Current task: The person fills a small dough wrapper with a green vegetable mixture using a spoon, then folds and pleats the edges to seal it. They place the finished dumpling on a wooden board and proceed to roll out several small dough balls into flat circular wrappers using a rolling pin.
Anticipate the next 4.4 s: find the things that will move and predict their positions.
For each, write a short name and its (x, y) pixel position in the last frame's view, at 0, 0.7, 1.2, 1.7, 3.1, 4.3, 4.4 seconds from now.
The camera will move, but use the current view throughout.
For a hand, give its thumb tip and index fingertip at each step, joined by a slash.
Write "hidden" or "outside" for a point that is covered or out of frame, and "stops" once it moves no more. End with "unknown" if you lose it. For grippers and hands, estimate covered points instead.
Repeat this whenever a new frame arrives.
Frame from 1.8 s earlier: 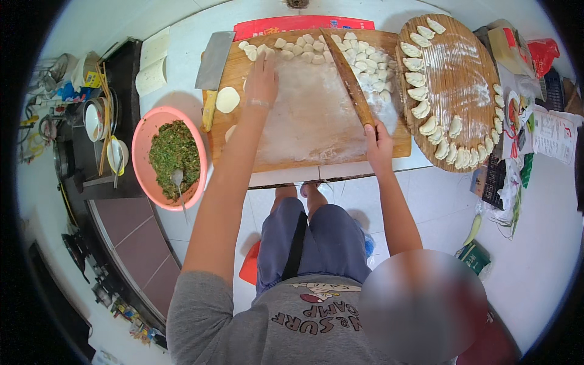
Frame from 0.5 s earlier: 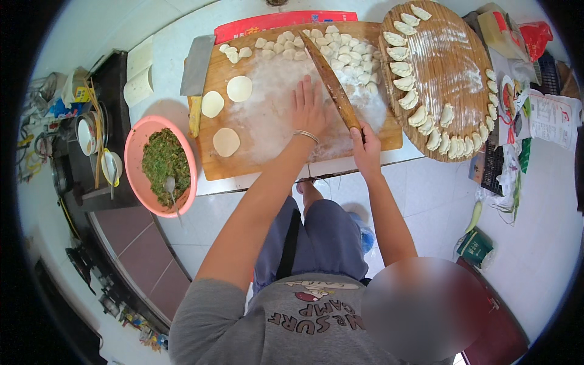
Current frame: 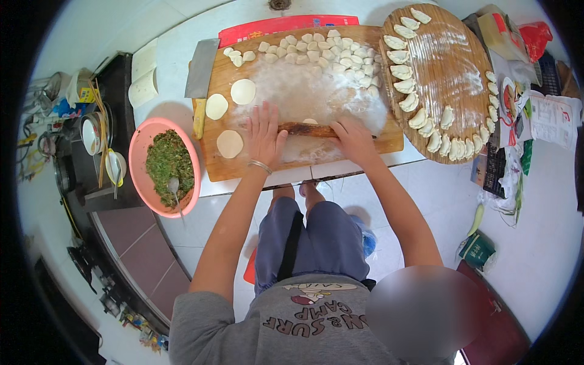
tapered wooden rolling pin: (313, 130) (314, 124) (323, 93) (337, 91) (316, 116) (332, 101) (342, 94)
dough piece / dumpling wrapper: (310, 124) (310, 124) (313, 122) (311, 122) (321, 134) (318, 128) (320, 128)
left hand: (284, 127)/(269, 102) (294, 127)/(284, 101) (315, 128)/(309, 111) (306, 128)/(298, 118) (315, 137)/(319, 128) (311, 126)/(311, 110) (319, 123)/(321, 110)
right hand: (333, 139)/(335, 122) (342, 121)/(341, 99) (351, 128)/(355, 121) (361, 130)/(365, 122) (347, 133)/(349, 132) (361, 135)/(363, 130) (367, 133)/(367, 129)

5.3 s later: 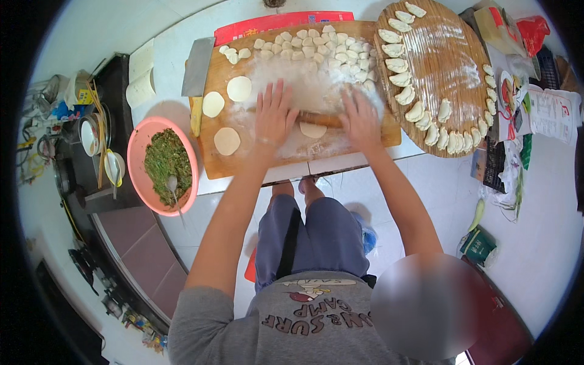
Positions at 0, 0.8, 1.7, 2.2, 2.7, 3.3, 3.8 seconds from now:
tapered wooden rolling pin: (318, 119) (312, 114) (315, 111) (314, 115) (327, 96) (346, 85) (337, 94)
dough piece / dumpling wrapper: (313, 126) (318, 118) (315, 124) (315, 124) (318, 110) (327, 105) (315, 121)
left hand: (295, 116)/(289, 92) (314, 122)/(313, 105) (300, 101)/(294, 78) (304, 109)/(296, 85) (314, 134)/(311, 114) (318, 103)/(311, 94) (325, 151)/(323, 122)
right hand: (342, 119)/(346, 98) (341, 132)/(344, 118) (343, 114)/(351, 90) (340, 133)/(345, 117) (347, 125)/(352, 119) (361, 124)/(363, 120) (359, 129)/(363, 123)

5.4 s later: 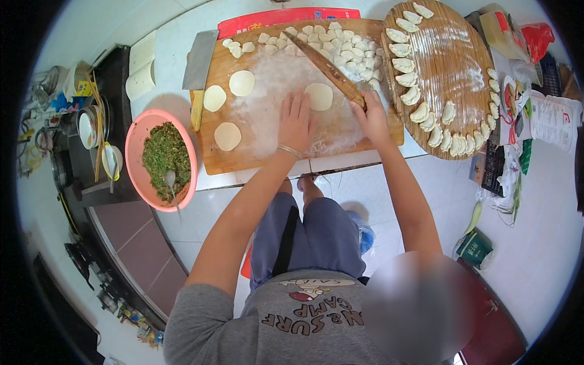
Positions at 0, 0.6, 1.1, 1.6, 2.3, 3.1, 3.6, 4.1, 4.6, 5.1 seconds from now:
tapered wooden rolling pin: (334, 75) (352, 74) (352, 80) (343, 86) (344, 86) (317, 130) (315, 120) (328, 98) (319, 125) (322, 110)
dough piece / dumpling wrapper: (318, 97) (274, 75) stops
dough piece / dumpling wrapper: hidden hidden (312, 107) (315, 109) (316, 117) (317, 125) (317, 125) (333, 118) (319, 119) (319, 119)
left hand: (317, 121)/(308, 94) (309, 79)/(303, 60) (318, 118)/(317, 114) (326, 121)/(321, 114) (344, 111)/(329, 85) (290, 141)/(279, 114) (297, 125)/(281, 101) (330, 121)/(325, 114) (292, 125)/(282, 102) (291, 110)/(279, 85)
right hand: (352, 104)/(358, 95) (365, 114)/(371, 108) (364, 121)/(369, 114) (356, 126)/(362, 118) (361, 125)/(366, 117) (336, 134)/(337, 109) (340, 132)/(341, 117) (351, 134)/(354, 128) (344, 129)/(346, 109) (340, 107)/(344, 82)

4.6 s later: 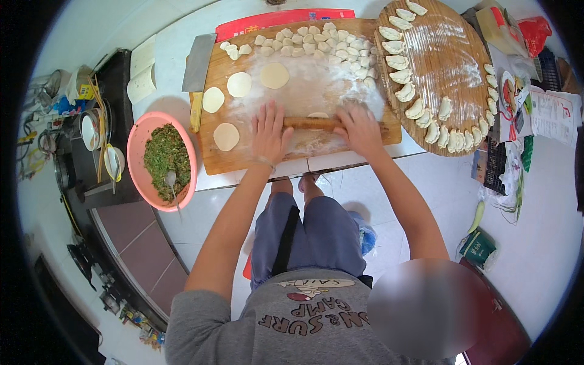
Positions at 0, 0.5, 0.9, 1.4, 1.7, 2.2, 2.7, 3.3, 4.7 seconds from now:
tapered wooden rolling pin: (316, 123) (319, 108) (318, 117) (327, 107) (333, 99) (316, 122) (333, 95) (351, 91) (312, 120)
dough piece / dumpling wrapper: (318, 118) (318, 118) (318, 118) (329, 124) (307, 124) (307, 124) (308, 120) (313, 111) (308, 124)
left hand: (290, 124)/(280, 102) (289, 109)/(276, 85) (300, 121)/(288, 95) (323, 128)/(323, 121) (294, 122)/(287, 108) (293, 123)/(282, 98) (310, 113)/(290, 89) (319, 120)/(317, 108) (293, 114)/(283, 89)
right hand: (341, 127)/(343, 107) (336, 105)/(339, 80) (340, 130)/(341, 109) (349, 132)/(349, 122) (356, 130)/(360, 117) (334, 121)/(336, 95) (349, 123)/(355, 112) (366, 127)/(373, 118) (328, 122)/(337, 93)

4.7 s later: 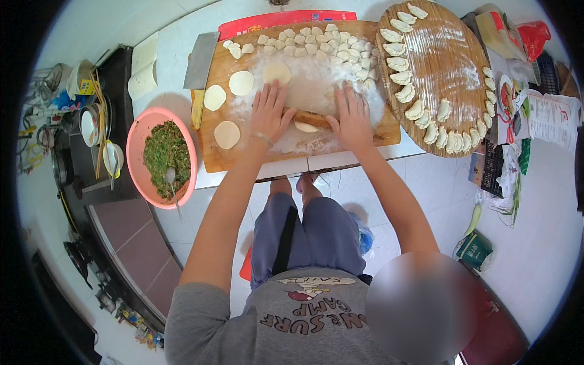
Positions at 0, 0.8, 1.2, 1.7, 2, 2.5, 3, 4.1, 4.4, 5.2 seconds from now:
tapered wooden rolling pin: (315, 120) (335, 100) (322, 116) (324, 112) (319, 104) (335, 102) (347, 103) (312, 127) (329, 89) (341, 88)
dough piece / dumpling wrapper: (308, 123) (308, 123) (308, 123) (308, 123) (313, 111) (314, 112) hidden (249, 119) stops
left hand: (295, 113)/(287, 88) (312, 121)/(312, 109) (293, 111)/(279, 86) (297, 114)/(286, 91) (313, 120)/(297, 105) (315, 116)/(310, 110) (314, 141)/(309, 110) (290, 134)/(283, 108) (319, 140)/(322, 117) (305, 60)/(303, 48)
right hand: (330, 122)/(339, 94) (354, 130)/(358, 118) (332, 114)/(335, 89) (338, 126)/(338, 109) (336, 126)/(340, 114) (348, 131)/(347, 130) (359, 135)/(359, 131) (326, 138)/(329, 121) (347, 118)/(349, 116) (356, 128)/(354, 125)

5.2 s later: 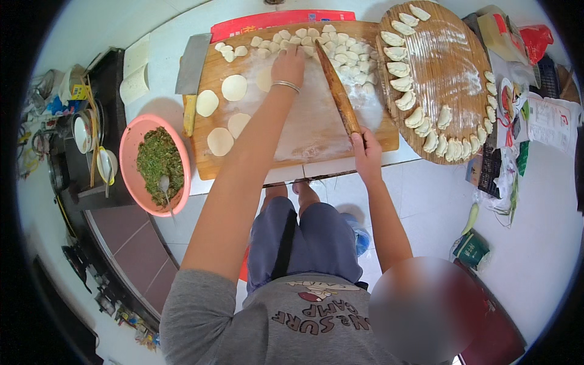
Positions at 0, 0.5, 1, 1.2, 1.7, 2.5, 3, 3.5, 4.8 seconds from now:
tapered wooden rolling pin: (339, 92) (335, 100) (336, 100) (336, 99) (314, 140) (314, 135) (346, 122) (324, 121) (340, 106)
dough piece / dumpling wrapper: hidden (309, 133) (314, 137) (314, 136) (312, 135) (312, 135) (334, 136) (324, 130) (334, 142)
left hand: (301, 62)/(299, 50) (310, 142)/(308, 131) (319, 142)/(310, 126) (337, 129)/(323, 103) (286, 142)/(273, 117) (303, 149)/(288, 120) (330, 143)/(328, 130) (307, 124)/(299, 96) (329, 142)/(328, 134)
right hand: (353, 135)/(351, 131) (352, 138)/(351, 134) (352, 137)/(352, 132) (352, 136)/(352, 132) (329, 149)/(332, 132) (337, 150)/(337, 129) (354, 141)/(351, 145) (346, 129)/(351, 106) (360, 135)/(361, 130)

